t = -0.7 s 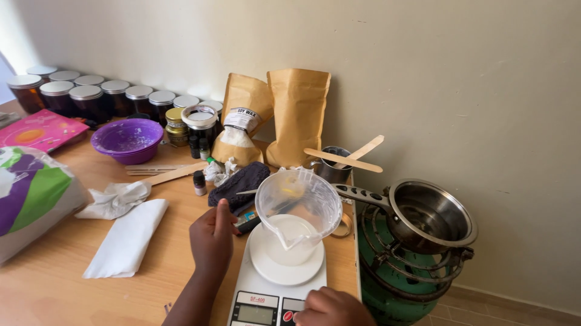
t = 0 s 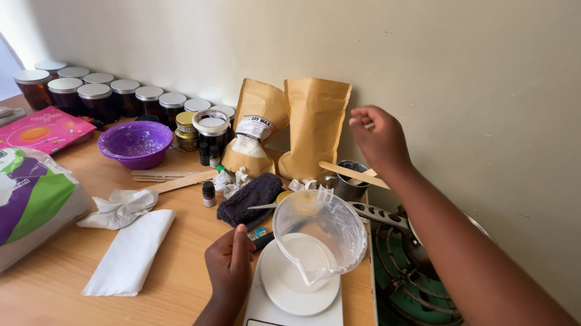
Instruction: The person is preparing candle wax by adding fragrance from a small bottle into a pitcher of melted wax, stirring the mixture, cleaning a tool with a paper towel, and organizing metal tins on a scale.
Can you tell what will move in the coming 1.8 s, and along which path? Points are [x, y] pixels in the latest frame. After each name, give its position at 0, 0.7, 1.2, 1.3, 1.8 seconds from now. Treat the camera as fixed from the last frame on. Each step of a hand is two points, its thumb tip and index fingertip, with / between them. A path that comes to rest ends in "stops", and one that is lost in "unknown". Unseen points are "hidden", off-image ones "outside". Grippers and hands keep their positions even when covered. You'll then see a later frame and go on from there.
plain brown kraft paper pouch: [314, 129] [309, 129] [327, 77] [322, 70] [148, 155]
left hand: [240, 227]/[254, 254] [240, 229]/[252, 253] [214, 225]/[231, 247] [200, 229]/[219, 244] [62, 318]/[178, 187]
right hand: [355, 122]/[351, 116] [311, 100]/[320, 93] [339, 32]/[366, 37] [328, 16]/[354, 20] [228, 227]/[254, 240]

